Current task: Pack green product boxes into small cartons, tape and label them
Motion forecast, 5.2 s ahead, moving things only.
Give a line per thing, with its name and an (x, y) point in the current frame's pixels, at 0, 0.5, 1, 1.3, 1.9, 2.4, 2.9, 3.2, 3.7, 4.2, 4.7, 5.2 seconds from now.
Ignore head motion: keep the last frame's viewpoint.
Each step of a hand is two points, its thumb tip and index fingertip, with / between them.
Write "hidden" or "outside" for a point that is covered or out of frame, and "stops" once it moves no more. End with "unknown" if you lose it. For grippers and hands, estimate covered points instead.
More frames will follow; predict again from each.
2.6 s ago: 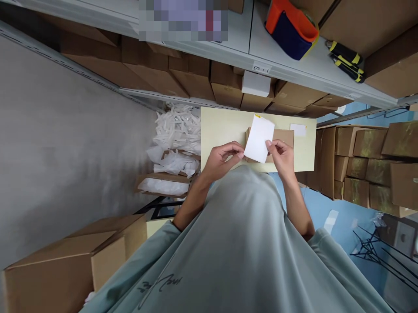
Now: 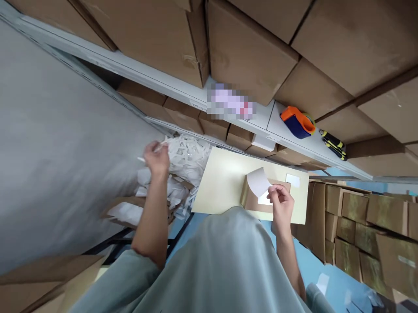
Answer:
white adhesive label with yellow corner: (259, 182) (282, 191) (296, 201) (307, 216) (295, 203) (283, 196) (269, 194) stops
right hand: (270, 186)/(268, 190) (283, 216)/(278, 216) (309, 222)/(304, 221) (324, 210)/(317, 206) (319, 213)/(317, 216) (297, 200)/(295, 201) (281, 196)/(281, 198) (281, 196)/(280, 198) (281, 197)/(281, 199) (280, 197)/(280, 199) (276, 195)/(279, 198) (278, 195)/(274, 193)

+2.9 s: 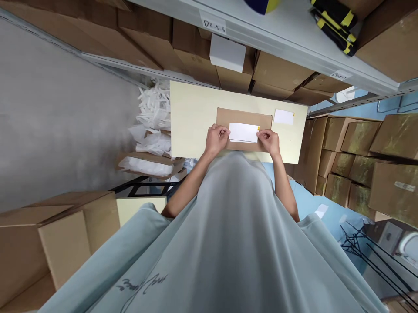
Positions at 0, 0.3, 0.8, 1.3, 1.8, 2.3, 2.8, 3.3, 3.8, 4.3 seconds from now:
white adhesive label with yellow corner: (244, 132) (244, 134) (244, 134) (244, 134) (244, 134) (243, 134) (245, 135) (244, 135) (243, 135) (248, 123)
left hand: (227, 132)/(228, 134) (229, 134)/(229, 136) (229, 134)/(230, 136) (229, 134)/(230, 136) (236, 137)/(229, 136) (236, 131)/(235, 129) (242, 142)/(242, 127) (241, 148)/(240, 132) (227, 151)/(211, 130) (226, 135)/(221, 126)
right hand: (257, 133)/(257, 136) (256, 133)/(257, 137) (258, 135)/(257, 138) (258, 135)/(257, 138) (253, 134)/(257, 138) (254, 133)/(252, 133) (250, 139)/(252, 127) (253, 142)/(253, 130) (262, 150)/(274, 137) (261, 146)/(262, 142)

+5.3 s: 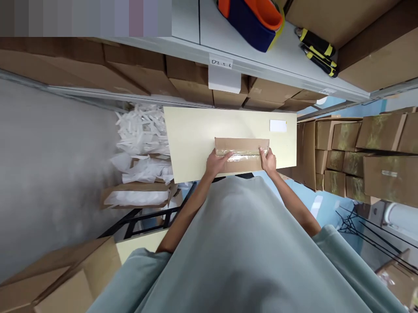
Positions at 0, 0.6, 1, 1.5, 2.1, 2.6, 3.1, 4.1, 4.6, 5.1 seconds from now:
white adhesive label with yellow corner: hidden hidden (258, 163) (298, 216) (328, 214) hidden hidden hidden hidden hidden
small taped brown carton: (242, 155) (240, 161) (249, 173) (287, 221) (318, 216) (331, 195) (321, 174) (316, 166) stops
left hand: (232, 152)/(227, 148) (230, 161)/(224, 155) (245, 182)/(236, 173) (290, 223)/(286, 215) (316, 216)/(315, 212) (331, 198)/(330, 196) (320, 178)/(320, 178) (324, 185)/(325, 185) (325, 225)/(325, 222) (320, 288)/(316, 285)
right hand: (260, 146)/(262, 150) (261, 157)/(264, 157) (268, 182)/(267, 180) (299, 234)/(297, 233) (329, 231)/(328, 230) (344, 200)/(342, 197) (330, 176)/(328, 175) (329, 184)/(326, 183) (337, 218)/(332, 213) (344, 283)/(332, 269)

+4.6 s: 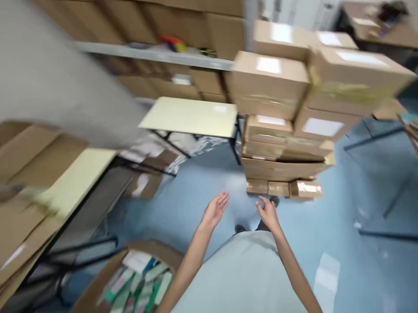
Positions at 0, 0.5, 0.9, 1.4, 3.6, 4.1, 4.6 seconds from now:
green product box with pink picture: hidden hidden hidden hidden (165, 288) (158, 293) outside
left hand: (222, 196)/(225, 192) (113, 253)/(116, 246) (40, 305)/(44, 299) outside (161, 301)/(158, 311) (152, 304)/(155, 307) outside
right hand: (255, 202)/(255, 198) (134, 225)/(150, 208) (34, 285)/(61, 268) outside (167, 277)/(166, 276) (159, 292)/(162, 282) (113, 306)/(110, 296)

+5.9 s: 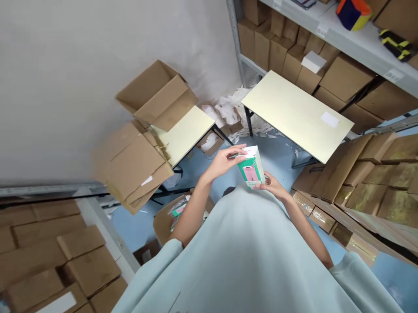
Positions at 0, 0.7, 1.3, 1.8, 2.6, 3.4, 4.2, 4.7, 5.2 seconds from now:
green product box with pink picture: (251, 167) (275, 122) (263, 86) (275, 79) (293, 74) (289, 71) (286, 62) (289, 63) (285, 67)
left hand: (246, 158)/(246, 156) (276, 99)/(278, 104) (267, 58)/(268, 69) (281, 52)/(279, 61) (295, 49)/(293, 58) (288, 57)/(287, 61) (281, 69)/(272, 73) (280, 71)/(275, 70) (275, 73)/(266, 77)
right hand: (255, 186)/(256, 175) (276, 137)/(276, 138) (263, 99)/(266, 107) (276, 90)/(275, 100) (301, 85)/(285, 96) (284, 83)/(280, 92) (287, 63)/(291, 69) (284, 63)/(300, 71) (283, 65)/(294, 74)

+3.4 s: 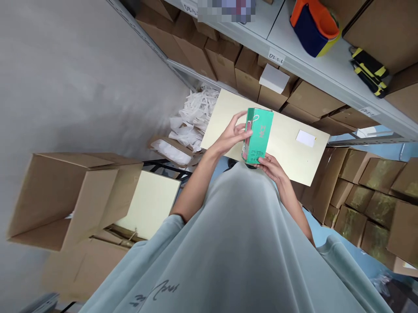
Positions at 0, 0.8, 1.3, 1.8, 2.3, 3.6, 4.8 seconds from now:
green product box with pink picture: (257, 136) (249, 129) (254, 132) (251, 137) (247, 140) (223, 146) (221, 145)
left hand: (252, 134)/(250, 121) (247, 151)/(236, 143) (248, 157)/(240, 150) (241, 159)/(229, 153) (236, 154)/(228, 148) (219, 159)/(213, 151) unknown
right hand: (257, 158)/(252, 154) (253, 139)/(258, 128) (249, 140)/(270, 126) (249, 146)/(264, 128) (246, 142)/(267, 132) (219, 148)/(232, 134) (223, 158)/(220, 144)

